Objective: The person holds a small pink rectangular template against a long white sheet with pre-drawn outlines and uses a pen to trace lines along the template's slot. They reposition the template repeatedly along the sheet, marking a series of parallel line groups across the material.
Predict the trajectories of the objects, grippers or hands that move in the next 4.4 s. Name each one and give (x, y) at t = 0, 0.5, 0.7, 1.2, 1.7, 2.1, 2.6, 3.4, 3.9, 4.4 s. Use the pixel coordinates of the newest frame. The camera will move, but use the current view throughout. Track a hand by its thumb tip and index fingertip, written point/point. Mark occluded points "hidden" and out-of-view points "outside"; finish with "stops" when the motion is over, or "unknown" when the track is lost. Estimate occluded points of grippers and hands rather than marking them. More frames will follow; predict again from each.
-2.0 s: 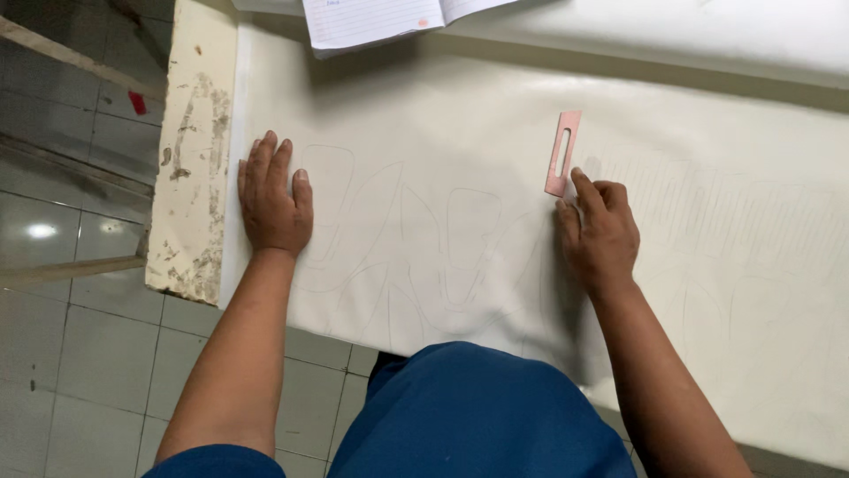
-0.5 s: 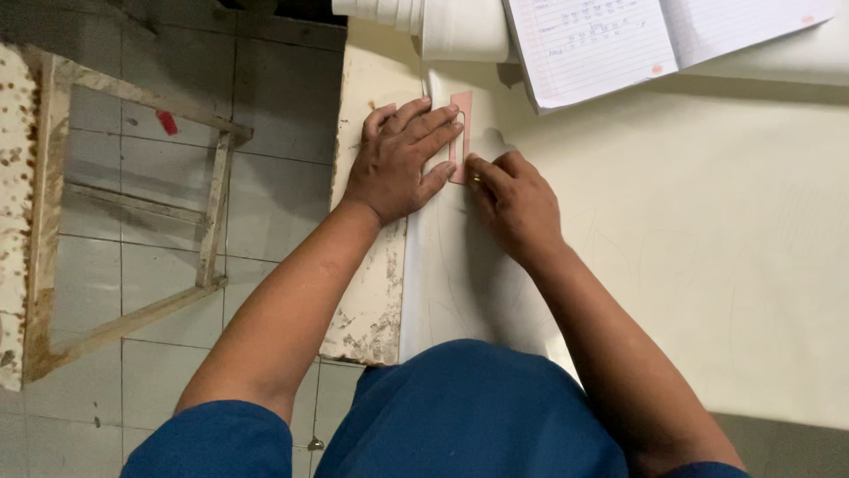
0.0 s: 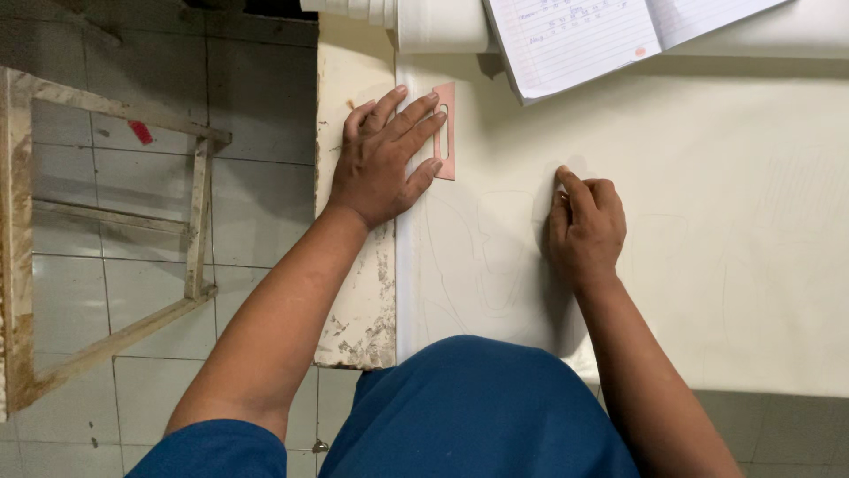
pink slotted template: (444, 131) (471, 137) (499, 135) (478, 134) (448, 134) (450, 132) (446, 133) (456, 138) stops
thin yellow pen: (564, 197) (546, 212) (544, 212) (543, 215) hidden hidden hidden (472, 80) (471, 79) (484, 95)
left hand: (444, 160)/(449, 110) (475, 167)/(478, 115) (502, 165)/(507, 114) (483, 166)/(487, 112) (454, 168)/(455, 98) (458, 173)/(445, 71) (454, 175)/(442, 73) (452, 171)/(455, 122) (457, 170)/(457, 119) (459, 170)/(458, 121)
right hand: (556, 180)/(556, 151) (537, 198)/(531, 174) (535, 203)/(530, 176) (537, 203)/(530, 179) (541, 204)/(533, 182) (467, 173)/(459, 135) (444, 162)/(439, 123) (460, 63)/(460, 62) (447, 58)/(451, 54) (464, 99)/(464, 92)

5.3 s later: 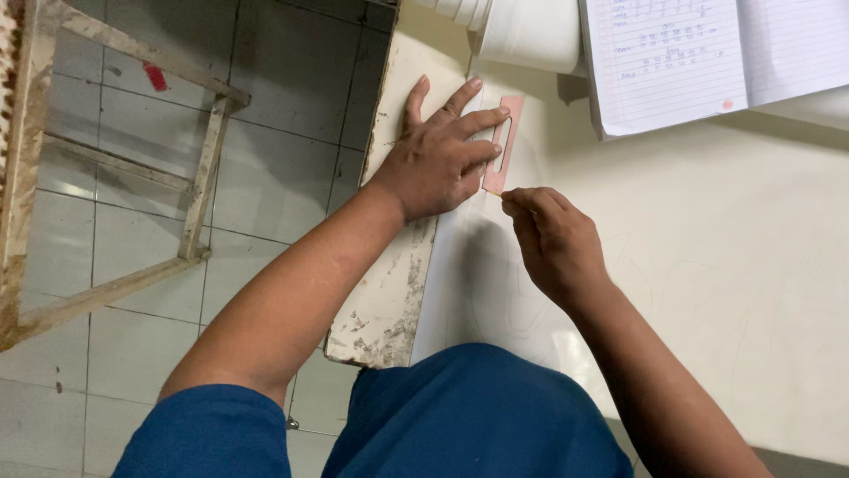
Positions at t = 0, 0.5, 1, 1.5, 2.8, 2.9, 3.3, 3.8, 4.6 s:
pink slotted template: (503, 145) (503, 145) (502, 145) (501, 148) (501, 146) (503, 148) (524, 151) stops
thin yellow pen: (500, 195) (505, 160) (541, 124) (521, 101) hidden hidden hidden hidden hidden
left hand: (486, 174)/(496, 159) (500, 187)/(502, 143) (501, 187)/(506, 133) (504, 186)/(500, 139) (496, 187)/(497, 138) (496, 190)/(502, 140) (516, 194)/(522, 137) (512, 188)/(522, 142) (513, 194)/(522, 144)
right hand: (516, 211)/(512, 201) (509, 165)/(509, 157) (528, 109)/(535, 104) (512, 78)/(515, 72) (549, 155)/(548, 152) (555, 175)/(553, 164) (523, 202)/(534, 159) (519, 199)/(529, 157) (527, 202)/(530, 161)

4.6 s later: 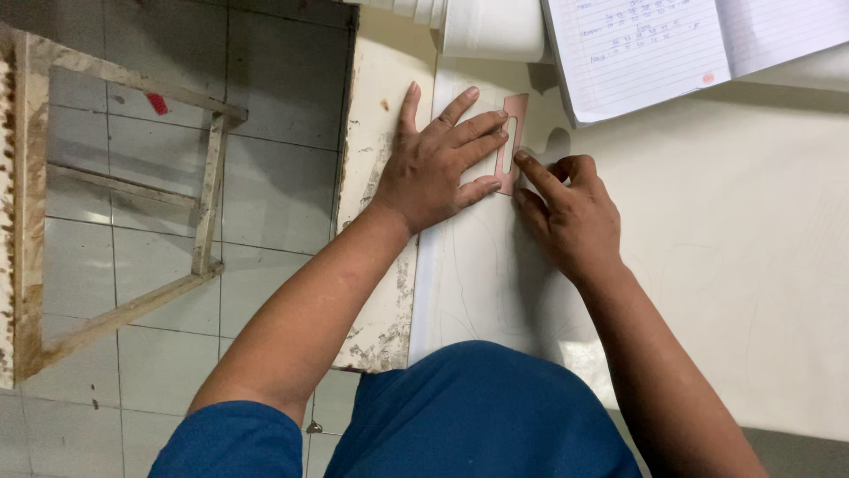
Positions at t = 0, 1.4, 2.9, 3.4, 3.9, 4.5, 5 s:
thin yellow pen: hidden (533, 94) (516, 192) (535, 131) (540, 148) (587, 141) (632, 135)
open lined notebook: (706, 46) (706, 46) (706, 46) (706, 46) (706, 46) (706, 46) (723, 5)
left hand: (503, 188)/(507, 137) (512, 189)/(512, 135) (510, 194)/(508, 139) (516, 190)/(516, 106) (512, 192)/(517, 107) (506, 193)/(512, 112) (509, 193)/(515, 126)
right hand: (518, 195)/(518, 153) (531, 74)/(536, 74) (525, 193)/(527, 186) (540, 135)/(542, 130) (536, 157)/(539, 152) (650, 126)/(626, 137) outside

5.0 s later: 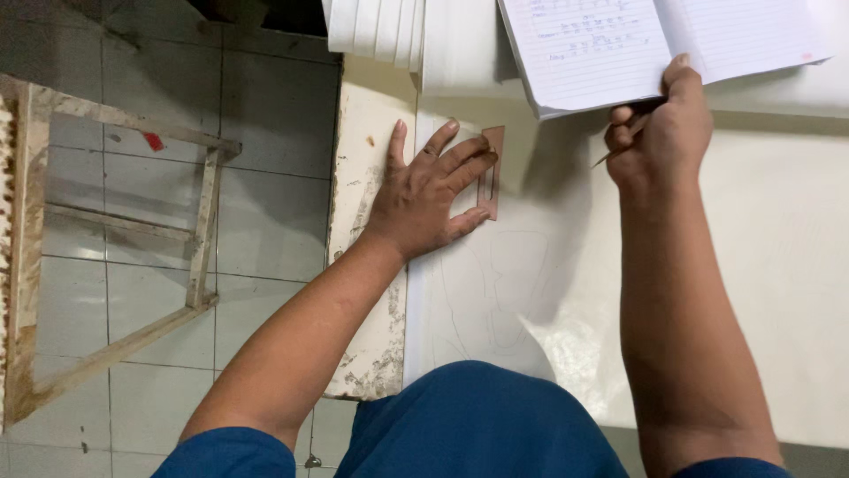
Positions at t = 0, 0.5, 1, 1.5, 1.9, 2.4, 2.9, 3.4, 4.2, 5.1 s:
pink slotted template: (490, 174) (485, 170) (510, 169) (512, 170) stops
thin yellow pen: (605, 158) hidden hidden hidden hidden hidden (552, 162) (529, 154) (547, 138) (520, 222)
open lined notebook: (666, 48) (549, 38) stops
left hand: (494, 216)/(497, 153) (487, 204)/(496, 147) (508, 187)/(522, 141) (513, 201)/(519, 147) (511, 203)/(514, 157) (509, 206)/(517, 165) (513, 211)/(518, 169) (514, 209)/(522, 169) (514, 211)/(517, 174) (495, 204)/(512, 172)

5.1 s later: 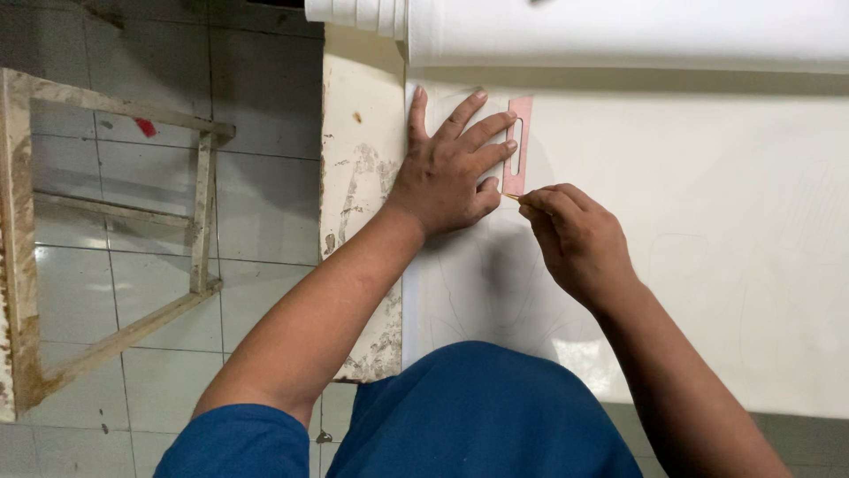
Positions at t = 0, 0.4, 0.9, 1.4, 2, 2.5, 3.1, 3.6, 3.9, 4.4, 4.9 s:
pink slotted template: (516, 146) (516, 147) (516, 147) (515, 147) (533, 147) (541, 144) (541, 146) stops
thin yellow pen: (520, 199) (523, 156) (533, 146) (533, 119) hidden hidden hidden hidden hidden (561, 129) (573, 96)
left hand: (493, 181)/(511, 147) (521, 191)/(517, 138) (527, 191)/(521, 101) (527, 190)/(523, 100) (541, 196)/(544, 124) (519, 156)/(549, 114) (540, 193)/(543, 141) (539, 195)/(540, 141) (538, 193)/(538, 147) (535, 190)/(546, 144) (549, 189)/(545, 145)
right hand: (527, 209)/(529, 202) (525, 155)/(530, 150) (533, 149)/(538, 145) (530, 102)/(537, 101) (568, 190)/(566, 161) (541, 189)/(547, 153) (539, 190)/(545, 157) (538, 195)/(542, 159) (565, 172)/(562, 149) (539, 110)/(546, 104) (551, 65)/(557, 67)

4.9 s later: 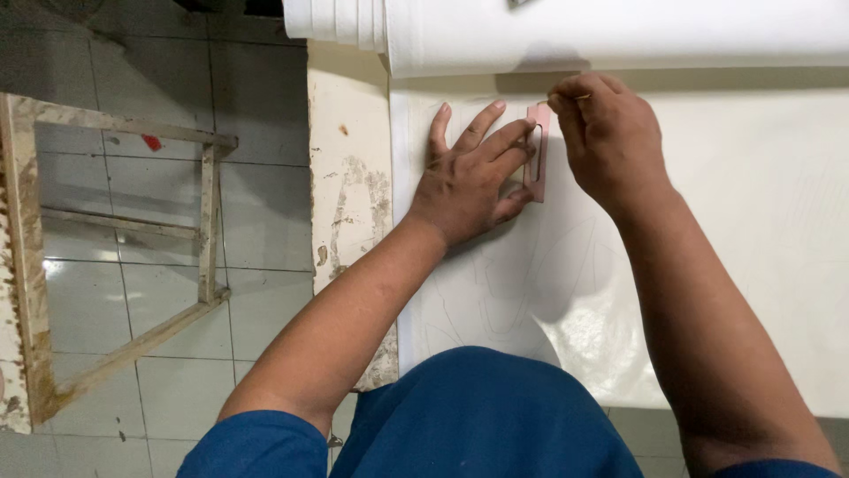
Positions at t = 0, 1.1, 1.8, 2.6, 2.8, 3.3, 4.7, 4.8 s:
pink slotted template: (536, 154) (535, 151) (534, 152) (534, 152) (533, 151) (556, 150) stops
thin yellow pen: (560, 100) (550, 211) (558, 139) (550, 136) (558, 140) (593, 201) stops
left hand: (543, 191)/(538, 147) (519, 183)/(527, 166) (541, 194)/(541, 103) (543, 195)/(542, 106) (540, 195)/(540, 104) (564, 200)/(572, 105) (562, 197)/(564, 139) (560, 197)/(564, 141)
right hand: (536, 69)/(543, 71) (547, 214)/(549, 209) (543, 122)/(547, 116) (546, 117)/(553, 113) (536, 113)/(544, 113) (584, 193)/(583, 168) (560, 193)/(570, 160) (579, 185)/(580, 160)

